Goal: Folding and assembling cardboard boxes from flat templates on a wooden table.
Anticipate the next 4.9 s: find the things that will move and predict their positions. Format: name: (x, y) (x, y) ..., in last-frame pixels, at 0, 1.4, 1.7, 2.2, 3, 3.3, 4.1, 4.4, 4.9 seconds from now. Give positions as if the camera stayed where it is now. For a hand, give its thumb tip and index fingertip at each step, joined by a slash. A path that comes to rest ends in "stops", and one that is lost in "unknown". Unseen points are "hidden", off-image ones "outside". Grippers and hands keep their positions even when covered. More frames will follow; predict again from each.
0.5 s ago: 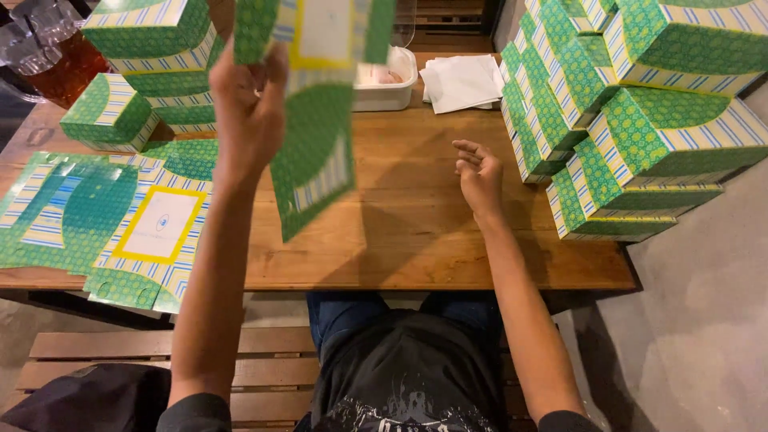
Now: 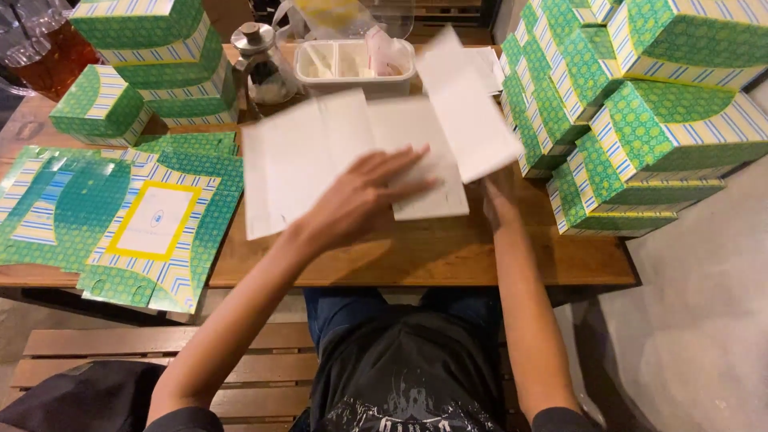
flat green and white cardboard box template: (378, 150) (356, 191) stops
left hand: (393, 197)/(431, 186) (419, 197)/(420, 165) (422, 208)/(419, 169) stops
right hand: (473, 148)/(462, 143) (423, 222)/(426, 196) (422, 250)/(429, 221) (421, 195)/(434, 172) (424, 204)/(434, 183) (424, 251)/(434, 218) (427, 189)/(436, 170) (429, 176)/(436, 155) (425, 221)/(436, 194)

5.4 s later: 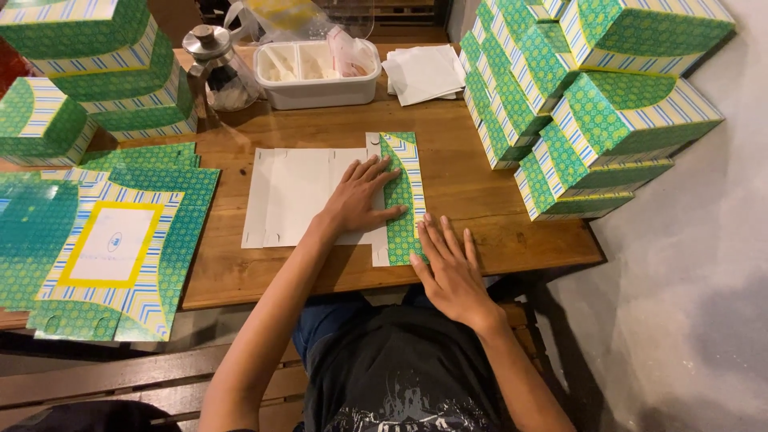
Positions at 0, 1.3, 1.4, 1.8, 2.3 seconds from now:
left hand: (406, 211)/(399, 172) (406, 212)/(400, 172) (407, 212)/(400, 172) (400, 184)/(386, 145) (377, 163)/(371, 134)
right hand: (412, 258)/(417, 223) (415, 248)/(418, 217) (414, 240)/(419, 210) (412, 189)/(388, 161) (411, 197)/(385, 195)

